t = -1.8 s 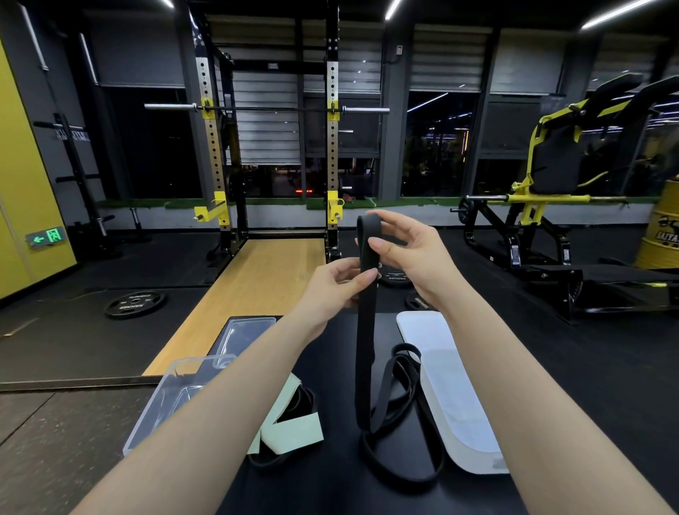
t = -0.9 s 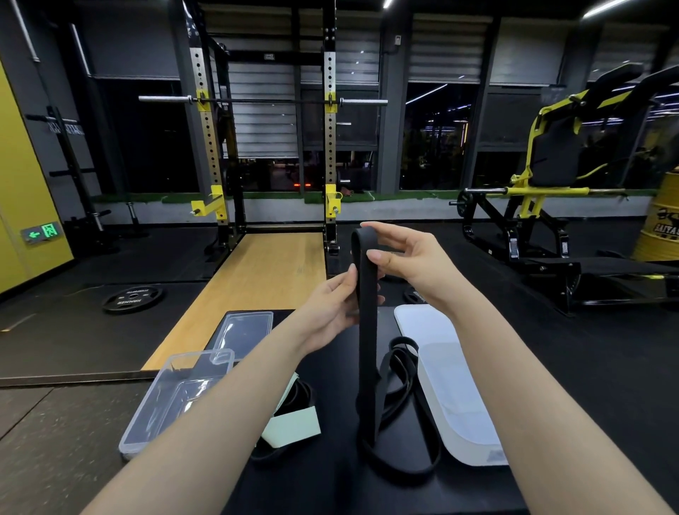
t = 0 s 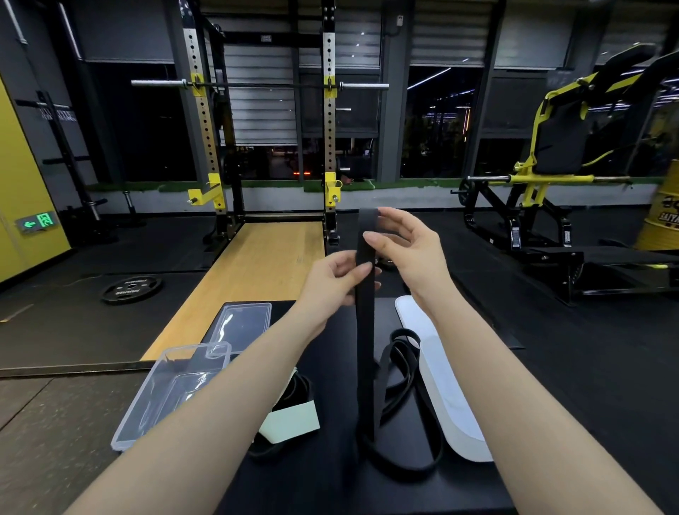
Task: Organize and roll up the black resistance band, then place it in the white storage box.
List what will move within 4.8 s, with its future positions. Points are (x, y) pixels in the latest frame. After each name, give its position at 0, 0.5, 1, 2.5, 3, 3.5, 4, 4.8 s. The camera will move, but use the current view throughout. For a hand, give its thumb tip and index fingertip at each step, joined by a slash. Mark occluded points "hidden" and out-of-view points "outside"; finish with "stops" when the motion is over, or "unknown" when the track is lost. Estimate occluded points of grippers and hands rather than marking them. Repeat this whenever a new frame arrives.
black resistance band: (365, 350) (362, 339) (343, 340) (343, 337) (347, 348) (340, 356) (340, 345) (341, 352)
left hand: (369, 265)/(375, 257) (357, 227)/(364, 224) (337, 225)/(346, 221) (344, 259)/(349, 261) (339, 291)/(342, 295) (342, 318)/(340, 324) (339, 313)/(343, 312) (336, 303)/(338, 303)
right hand: (366, 237)/(375, 211) (358, 316)/(345, 306) (342, 327)/(364, 331) (345, 285)/(333, 294) (340, 311)/(338, 312) (335, 311)/(336, 311) (335, 291)/(336, 290) (338, 314)/(337, 320)

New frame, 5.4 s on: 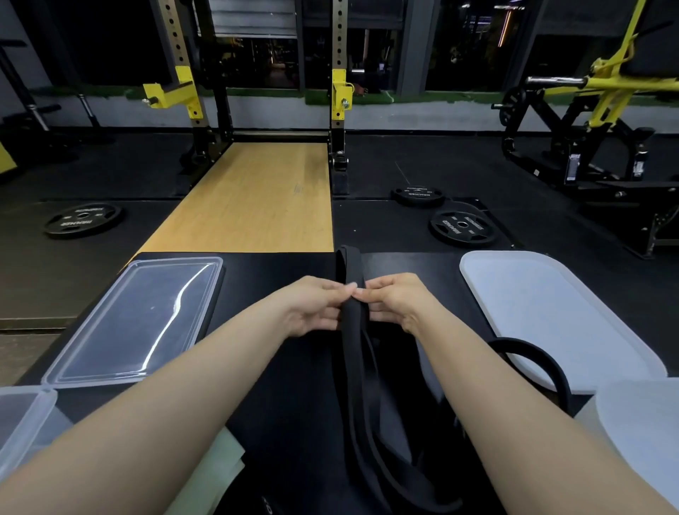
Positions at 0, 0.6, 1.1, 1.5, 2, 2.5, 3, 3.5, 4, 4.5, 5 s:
black resistance band: (361, 388) (360, 386) (364, 393) (355, 391) (347, 393) (374, 420) (387, 379) (396, 374) (414, 395) (416, 398) (403, 415)
left hand: (358, 288)/(358, 296) (362, 303)/(355, 299) (347, 288)/(347, 284) (349, 285)/(344, 279) (344, 285)/(330, 278) (352, 333)/(351, 340) (356, 300)/(350, 292) (355, 305)/(345, 296) (349, 277)/(347, 275) (364, 311)/(363, 315) (372, 326)/(355, 306)
right hand: (348, 295)/(359, 287) (346, 277)/(361, 274) (352, 314)/(342, 326) (345, 323)/(353, 326) (333, 344)/(346, 337) (354, 325)/(368, 309) (355, 279)/(367, 270) (359, 285)/(357, 277) (357, 340)/(378, 337) (367, 326)/(372, 340) (361, 339)/(363, 339)

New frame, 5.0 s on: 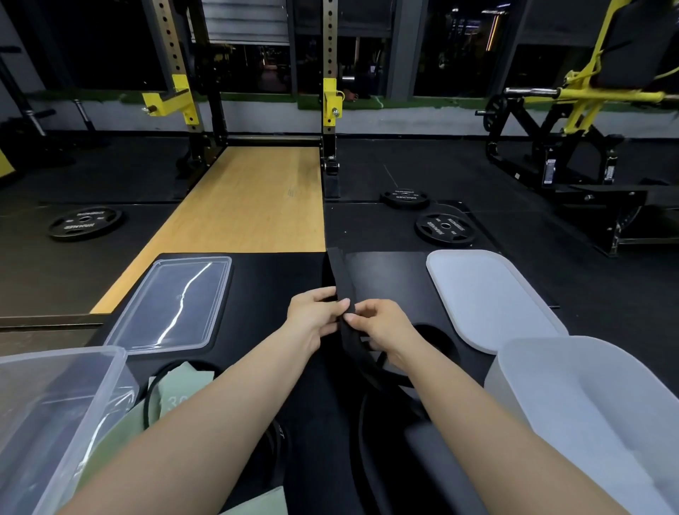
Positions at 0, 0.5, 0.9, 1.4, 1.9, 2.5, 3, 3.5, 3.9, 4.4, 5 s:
black resistance band: (373, 370) (388, 363) (383, 367) (375, 375) (372, 397) (376, 406) (365, 415) (367, 424) (353, 392) (337, 382) (333, 368)
left hand: (350, 305)/(339, 292) (347, 279)/(336, 267) (350, 287)/(346, 294) (356, 306)/(354, 309) (338, 288)/(349, 288) (337, 270)/(352, 274) (340, 303)/(337, 300) (340, 300)/(340, 310) (331, 290)/(338, 305) (346, 306)/(352, 305) (330, 263)/(341, 274)
right hand: (343, 315)/(345, 316) (349, 305)/(349, 311) (345, 291)/(354, 292) (347, 275)/(350, 280) (368, 330)/(353, 342) (358, 316)/(351, 325) (344, 309)/(339, 324) (342, 329)/(346, 335) (333, 336)/(332, 336) (341, 262)/(339, 286) (331, 281)/(331, 283)

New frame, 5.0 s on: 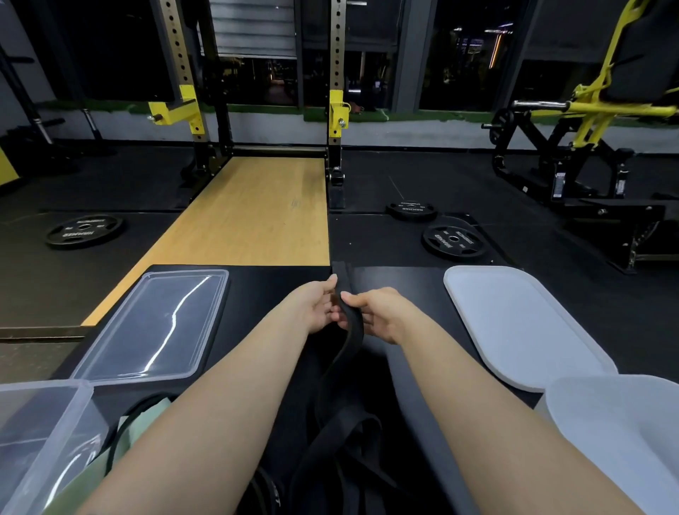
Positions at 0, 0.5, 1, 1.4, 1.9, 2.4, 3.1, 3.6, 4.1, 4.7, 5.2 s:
black resistance band: (339, 404) (355, 383) (358, 392) (353, 376) (357, 363) (357, 358) (367, 386) (363, 409) (361, 432) (365, 494) (367, 478)
left hand: (337, 280)/(350, 292) (348, 248)/(341, 242) (343, 274)/(340, 275) (359, 306)/(356, 309) (345, 286)/(344, 284) (340, 279)/(340, 290) (354, 323)/(354, 331) (347, 382)/(351, 375) (328, 446)/(330, 437) outside/(359, 491) (388, 506)/outside
right hand: (339, 301)/(339, 303) (343, 268)/(355, 275) (344, 276)/(352, 282) (336, 266)/(350, 272) (348, 283)/(346, 299) (340, 308)/(341, 309) (353, 315)/(346, 335) (357, 364)/(367, 360) (386, 411)/(384, 427) outside outside/(423, 479)

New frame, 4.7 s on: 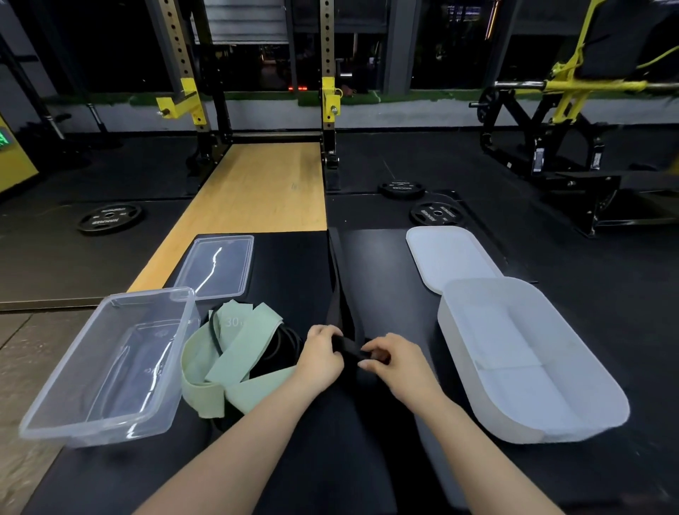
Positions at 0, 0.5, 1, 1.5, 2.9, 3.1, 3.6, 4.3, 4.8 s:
left hand: (333, 351)/(342, 333) (354, 331)/(340, 350) (347, 334)/(344, 340) (342, 340)/(345, 345) (341, 366)/(344, 345) (343, 374)/(362, 360) (335, 368)/(345, 380) (346, 382)/(365, 379) (339, 381)/(354, 379)
right hand: (360, 363)/(361, 348) (370, 348)/(375, 328) (379, 367)/(376, 370) (367, 408)/(371, 400) (377, 427)/(360, 412) (367, 399)/(371, 395) (381, 375)/(378, 373) (371, 371)/(351, 369) (376, 369)/(369, 369)

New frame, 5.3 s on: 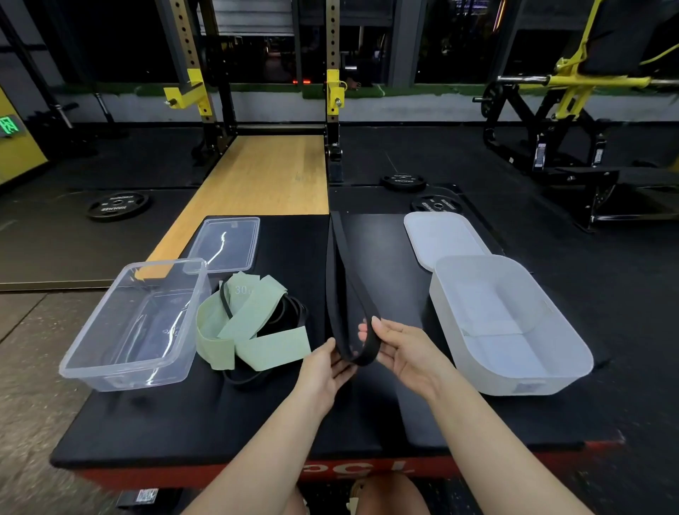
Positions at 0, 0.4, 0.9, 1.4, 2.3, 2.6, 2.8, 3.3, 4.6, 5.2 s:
black resistance band: (348, 295) (346, 303) (342, 310) (346, 317) (347, 330) stops
left hand: (337, 340)/(352, 339) (355, 331)/(360, 341) (356, 354)/(363, 355) (363, 367)/(349, 357) (359, 365)/(345, 352) (369, 372)/(348, 352) (362, 376)/(347, 352) (357, 375)/(349, 355) (367, 374)/(354, 372) (366, 381)/(356, 376)
right hand: (371, 320)/(360, 324) (356, 346)/(358, 347) (358, 364)/(368, 369) (355, 380)/(366, 392) (358, 390)/(368, 385) (358, 396)/(361, 386) (360, 405)/(360, 385) (376, 390)/(374, 377) (367, 391)/(363, 372) (368, 401)/(376, 378)

